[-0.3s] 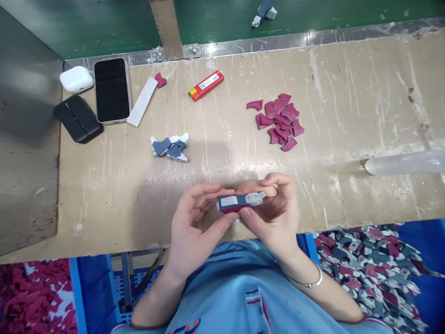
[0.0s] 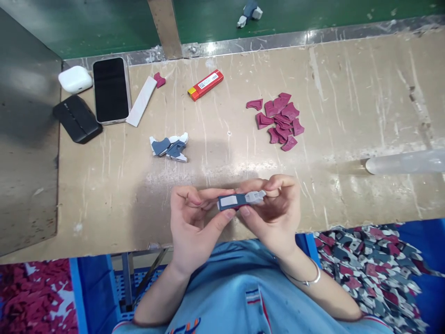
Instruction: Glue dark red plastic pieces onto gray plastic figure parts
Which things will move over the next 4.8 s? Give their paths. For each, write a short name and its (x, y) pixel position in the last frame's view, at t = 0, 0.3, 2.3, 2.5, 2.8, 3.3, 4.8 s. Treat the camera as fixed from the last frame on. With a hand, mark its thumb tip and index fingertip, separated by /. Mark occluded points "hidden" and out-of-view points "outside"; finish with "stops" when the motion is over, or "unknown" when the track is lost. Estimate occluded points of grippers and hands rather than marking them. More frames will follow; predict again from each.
gray figure part with dark red piece: (238, 200) (240, 198) (341, 177) stops
gray and white figure part: (250, 12) (250, 12) hidden hidden hidden hidden (220, 197)
clear glue bottle with needle tip: (407, 163) (407, 163) (407, 163) (407, 163) (407, 163) (422, 159) (300, 194)
left hand: (237, 205)/(200, 206) (252, 230)/(230, 194) unknown
right hand: (234, 204)/(265, 194) (239, 196)/(261, 185) (386, 194)/(378, 194) (411, 190)/(389, 190) (430, 189)/(402, 193) outside/(428, 141) (276, 202)/(272, 180)

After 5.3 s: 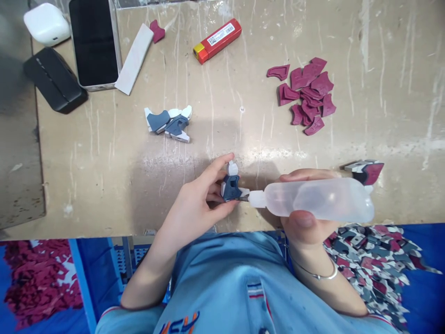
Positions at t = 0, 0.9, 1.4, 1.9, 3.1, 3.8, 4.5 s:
gray and white figure part: (232, 186) (231, 187) (228, 188) (229, 188) (243, 184) (241, 185) (243, 192)
clear glue bottle with needle tip: (316, 199) (330, 195) (391, 139) (440, 118) stops
dark red plastic piece: hidden hidden hidden hidden (281, 187) (248, 186) (238, 194)
left hand: (237, 203)/(235, 157) (237, 201)/(235, 159) (237, 201)/(231, 160) (236, 199)/(231, 162) (253, 199)/(243, 156) (246, 202)/(245, 157) (255, 202)/(240, 160)
right hand: (289, 210)/(277, 182) (302, 208)/(294, 172) (399, 130)/(371, 131) (346, 128)/(322, 129) (282, 191)/(282, 169) (252, 200)/(241, 190) (249, 208)/(278, 190)

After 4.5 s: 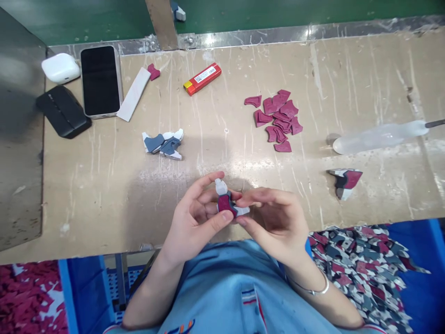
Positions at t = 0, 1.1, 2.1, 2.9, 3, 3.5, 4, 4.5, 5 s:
gray figure part with dark red piece: (346, 181) (346, 181) (346, 181) (346, 181) (343, 172) hidden hidden hidden hidden
gray and white figure part: (228, 202) (247, 203) (251, 210) (338, 186) (340, 181) hidden hidden hidden hidden
dark red plastic piece: (224, 204) (242, 211) (245, 215) hidden hidden hidden hidden hidden hidden
left hand: (238, 210)/(225, 175) (241, 210)/(234, 194) (234, 216)/(257, 213) (222, 189)/(221, 164) (215, 167)/(212, 151) (301, 25)/(305, 3) outside (275, 12)/outside (229, 56)/(230, 19)
right hand: (235, 217)/(254, 200) (239, 206)/(273, 191) (249, 203)/(252, 185) (320, 190)/(331, 186) (327, 183)/(336, 174) (405, 230)/(408, 225) (411, 213)/(374, 214) (362, 194)/(331, 192) (409, 167)/(343, 167)

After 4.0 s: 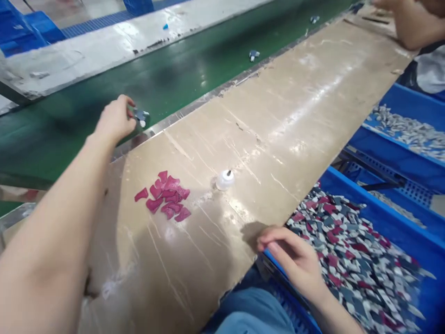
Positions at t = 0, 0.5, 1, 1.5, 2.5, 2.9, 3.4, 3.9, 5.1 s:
gray and white figure part: (140, 115) (126, 128) outside outside outside outside (130, 329) outside (144, 325)
clear glue bottle with needle tip: (225, 180) (225, 180) (225, 180) (233, 170) (166, 321) outside (184, 295) (179, 297) (181, 320)
left hand: (136, 119)/(134, 111) (141, 126)/(134, 118) (88, 209)/(74, 192) outside/(147, 315) outside/(119, 331) outside (154, 323)/(146, 321) (170, 313)/(140, 300) (170, 312)/(145, 288)
right hand: (265, 239)/(257, 245) (247, 228)/(239, 228) (229, 221)/(218, 221) (236, 168)/(226, 172) outside/(165, 296) outside/(162, 321) (151, 325)/(176, 282) (158, 327)/(164, 298) outside/(154, 322)

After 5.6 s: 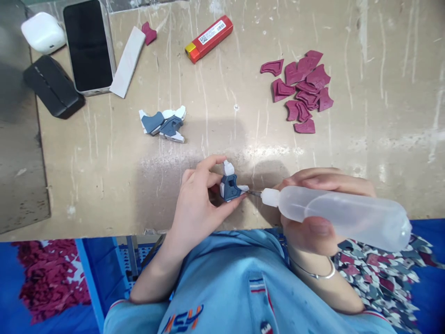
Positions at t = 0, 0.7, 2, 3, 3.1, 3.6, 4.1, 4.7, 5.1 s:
gray and white figure part: (231, 185) (229, 187) (235, 188) (232, 186) (234, 184) (235, 196) (232, 196) (238, 193) (248, 193)
clear glue bottle with needle tip: (341, 215) (324, 199) outside stops
dark red plastic piece: (305, 126) (305, 126) (308, 157) (238, 189) (239, 188) (233, 200) (226, 197) (231, 197) (242, 202)
left hand: (240, 193)/(228, 162) (238, 194)/(229, 164) (239, 195)/(229, 162) (233, 199)/(226, 162) (235, 206)/(226, 162) (247, 207)/(226, 174) (244, 210)/(231, 178) (248, 209)/(233, 181) (242, 204)/(241, 178)
right hand: (305, 217)/(297, 188) (296, 206)/(290, 178) (297, 159)/(293, 154) (239, 201)/(228, 207) (240, 202)/(229, 208) (243, 210)/(271, 182) (237, 211)/(260, 205) (242, 210)/(265, 211) (245, 200)/(277, 178)

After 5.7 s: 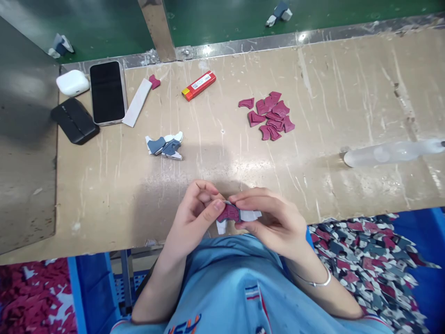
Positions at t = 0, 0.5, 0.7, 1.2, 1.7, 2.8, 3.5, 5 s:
gray and white figure part: (235, 214) (239, 215) (239, 218) (240, 221) (234, 220) (205, 220) (230, 219) (386, 182)
dark red plastic piece: (229, 212) (233, 207) (234, 210) (233, 213) (228, 212) (200, 210) (227, 209) (393, 181)
left hand: (230, 197)/(216, 197) (239, 232)/(228, 205) (233, 216)/(233, 214) (243, 221)/(224, 218) (242, 224)/(216, 220) (203, 213)/(184, 226) (222, 214)/(218, 220) (176, 159)/(182, 150)
right hand: (232, 223)/(234, 206) (238, 223)/(240, 212) (234, 230)/(242, 209) (238, 228)/(239, 219) (229, 225)/(233, 217) (204, 226)/(203, 214) (230, 230)/(284, 167) (374, 185)/(402, 180)

